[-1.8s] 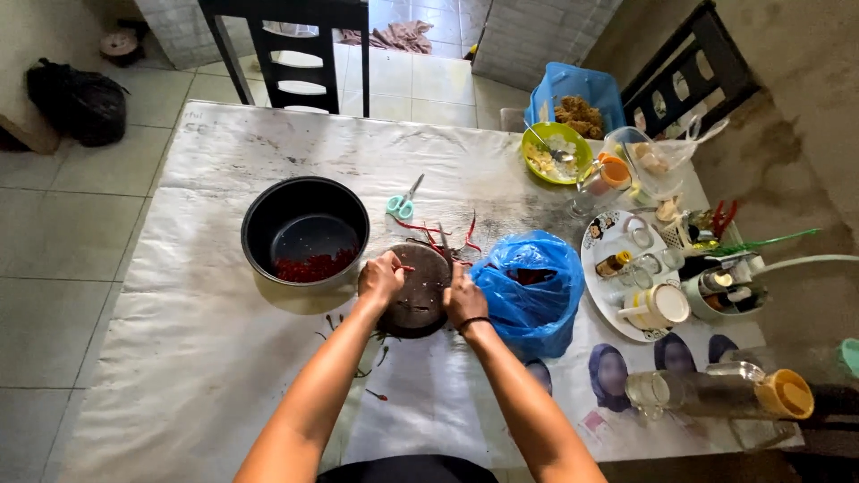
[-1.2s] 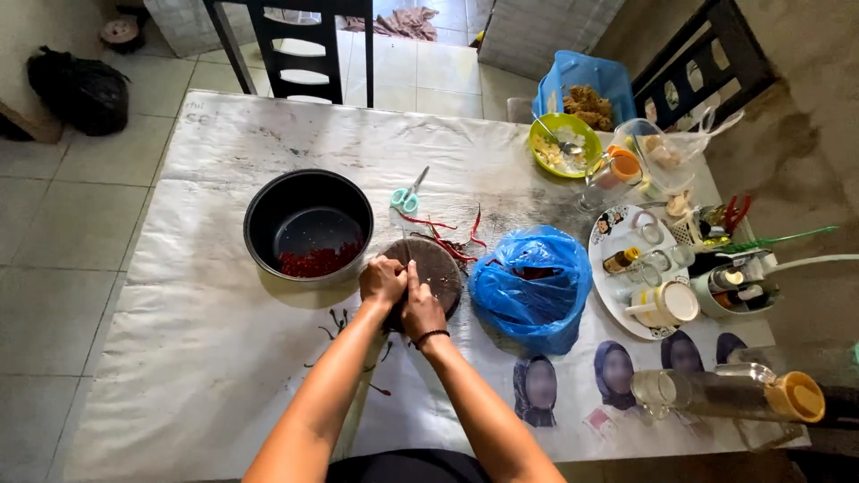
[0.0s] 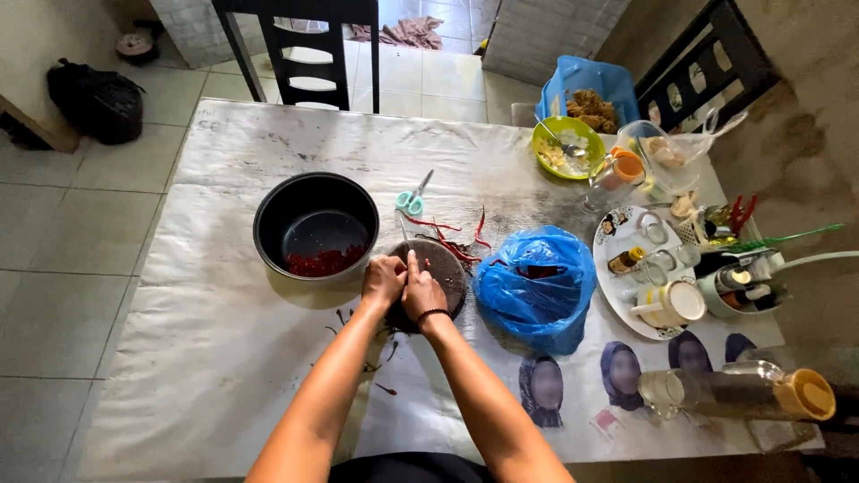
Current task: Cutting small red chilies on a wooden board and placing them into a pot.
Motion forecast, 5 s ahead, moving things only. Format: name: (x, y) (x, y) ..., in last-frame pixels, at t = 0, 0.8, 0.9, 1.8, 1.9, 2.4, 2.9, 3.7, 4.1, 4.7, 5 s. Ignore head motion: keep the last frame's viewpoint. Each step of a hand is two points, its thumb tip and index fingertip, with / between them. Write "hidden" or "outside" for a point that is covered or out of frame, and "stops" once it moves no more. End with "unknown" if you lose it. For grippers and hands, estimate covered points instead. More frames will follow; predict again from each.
kitchen knife: (407, 244) (423, 291) (423, 290) (407, 236) (405, 238) (417, 284) (417, 284) (404, 250) (414, 275) (426, 268) (415, 281)
right hand: (407, 282)/(411, 249) (433, 348)/(433, 304) (431, 350)/(433, 304) (401, 278)/(412, 241) (403, 279)/(411, 242) (427, 335)/(427, 292) (424, 338)/(424, 294) (407, 297)/(411, 254) (421, 325)/(424, 281) (430, 322)/(434, 278) (421, 333)/(423, 288)

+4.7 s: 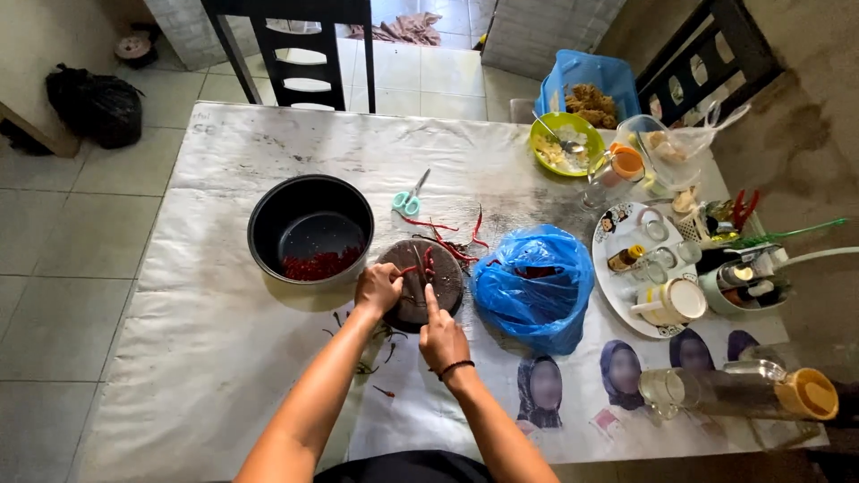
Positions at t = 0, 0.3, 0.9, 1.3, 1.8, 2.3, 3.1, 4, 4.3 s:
kitchen knife: (423, 274) (412, 287) (405, 251) (403, 250) (406, 273) (415, 297) (398, 257) (449, 282) (442, 277)
red chili pepper: (409, 270) (410, 270) (424, 265) (426, 263) (420, 266) (417, 265) stops
left hand: (403, 278)/(399, 275) (400, 277)/(398, 277) (401, 279)/(401, 276) (401, 277)/(399, 274) (399, 273)/(397, 272) (393, 280)/(398, 270) (399, 277)/(396, 279) (398, 290)/(393, 272) (399, 278)/(401, 254)
right hand: (428, 328)/(431, 284) (420, 339)/(420, 294) (405, 293)/(410, 254) (408, 298)/(411, 258) (412, 326)/(412, 283) (424, 356)/(426, 309) (401, 301)/(405, 261) (453, 321)/(456, 291) (451, 304)/(451, 281)

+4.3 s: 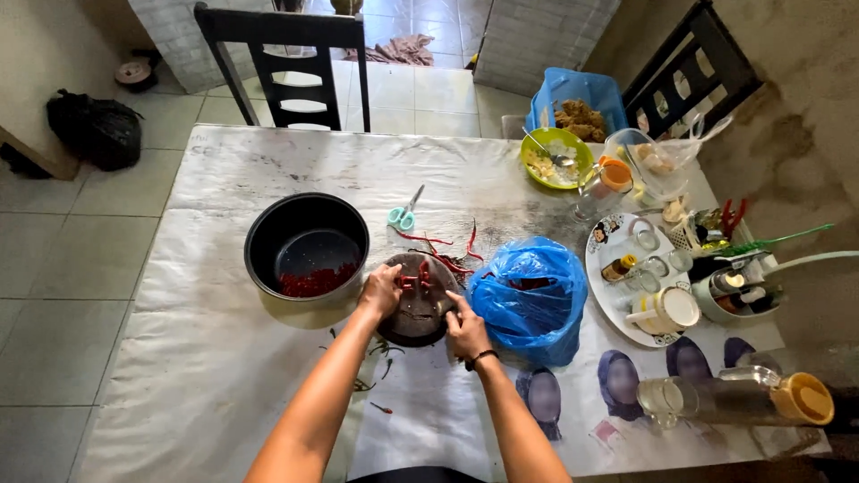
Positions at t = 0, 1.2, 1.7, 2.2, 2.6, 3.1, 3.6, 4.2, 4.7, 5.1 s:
kitchen knife: (440, 286) (371, 248) (331, 236) (438, 283) (441, 284) (434, 278) (428, 279) (427, 278) (426, 278) (437, 289)
red chili pepper: (413, 280) (358, 229) hidden hidden hidden hidden hidden hidden hidden hidden
bent red chili pepper: (472, 240) (472, 240) (472, 240) (472, 240) (472, 240) (472, 240) (472, 240) (471, 230) (433, 236) (410, 281)
left hand: (398, 288)/(400, 264) (352, 231)/(359, 216) (316, 256)/(317, 242) (411, 301)/(420, 286) (411, 292)/(413, 292) (354, 243)/(355, 241) (433, 245)/(433, 244) (474, 248)/(477, 250) (427, 232)/(439, 229) (411, 280)/(408, 276)
right hand: (450, 312)/(450, 289) (385, 274)/(378, 243) (357, 274)/(343, 241) (448, 318)/(445, 287) (447, 326)/(446, 290) (441, 320)/(440, 284) (435, 320)/(433, 282) (430, 319)/(433, 311) (437, 321)/(437, 282) (444, 327)/(445, 296)

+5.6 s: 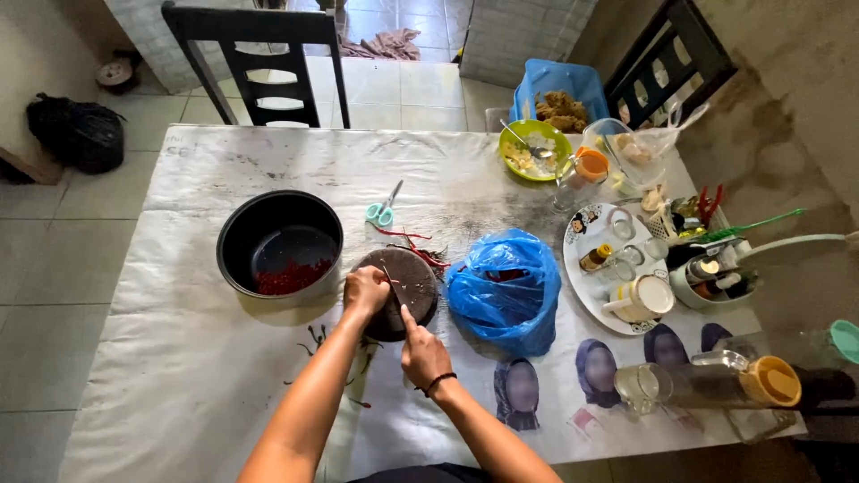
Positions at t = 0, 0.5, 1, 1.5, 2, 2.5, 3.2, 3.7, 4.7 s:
kitchen knife: (396, 293) (396, 295) (395, 293) (394, 266) (407, 276) (394, 269) (392, 272) (401, 298) (388, 268)
right hand: (410, 341)/(405, 304) (401, 354)/(403, 306) (398, 349)/(402, 304) (395, 313)/(401, 273) (407, 313)/(411, 278) (399, 313)/(400, 273) (394, 322)/(399, 280) (407, 344)/(409, 306) (387, 311)/(393, 272)

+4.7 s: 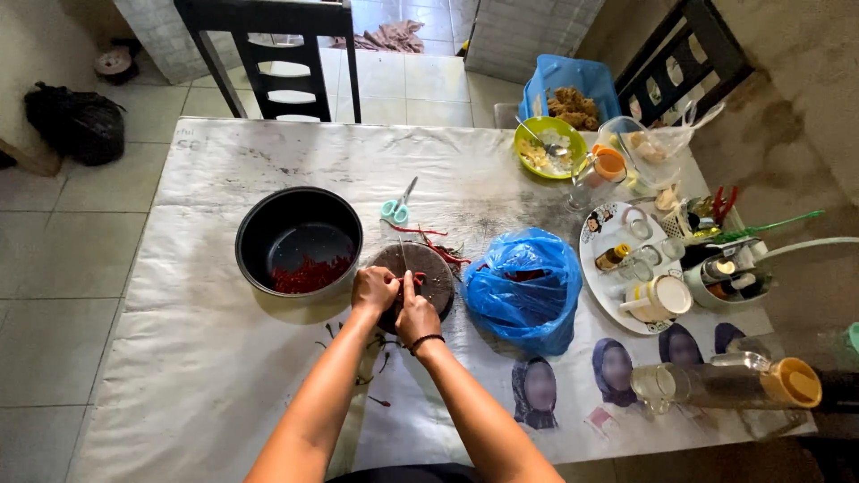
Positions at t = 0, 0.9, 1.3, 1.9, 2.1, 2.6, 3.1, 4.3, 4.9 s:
kitchen knife: (405, 264) (415, 292) (406, 278) (415, 281) (409, 287) (406, 267) (415, 265) (412, 296) (404, 294)
right hand: (404, 307)/(410, 269) (429, 341)/(423, 303) (417, 330)/(414, 289) (425, 331)/(425, 289) (419, 339)/(418, 297) (410, 314)/(412, 272) (420, 305)/(421, 266) (422, 348)/(423, 306) (413, 346)/(414, 301)

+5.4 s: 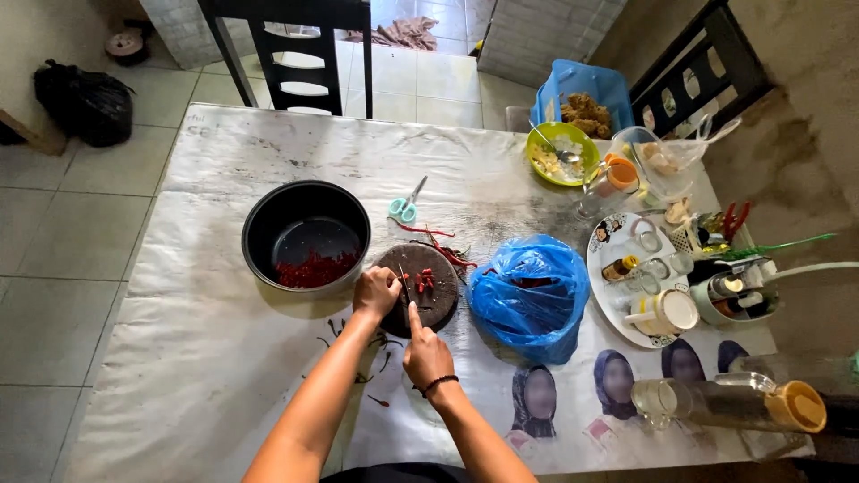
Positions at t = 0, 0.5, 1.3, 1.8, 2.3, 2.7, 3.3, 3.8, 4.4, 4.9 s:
kitchen knife: (407, 291) (401, 273) (444, 287) (427, 307) (381, 255) (392, 238) (428, 278) (422, 270) (430, 274) (433, 274)
bent red chili pepper: (419, 279) (422, 279) (421, 283) (416, 280) (368, 227) hidden hidden hidden hidden hidden
left hand: (398, 280)/(393, 282) (397, 279)/(394, 280) (408, 293)/(406, 273) (416, 290)/(417, 272) (368, 236)/(370, 216) (340, 253)/(334, 236) (408, 274)/(410, 275) (353, 235)/(352, 230) (419, 246)/(422, 239) (420, 248)/(420, 245)
right hand: (414, 346)/(415, 301) (407, 325)/(409, 282) (449, 311)/(453, 288) (432, 326)/(432, 301) (394, 281)/(389, 248) (403, 275)/(402, 245) (435, 322)/(434, 289) (429, 317)/(428, 280) (433, 324)/(434, 280) (433, 325)/(436, 280)

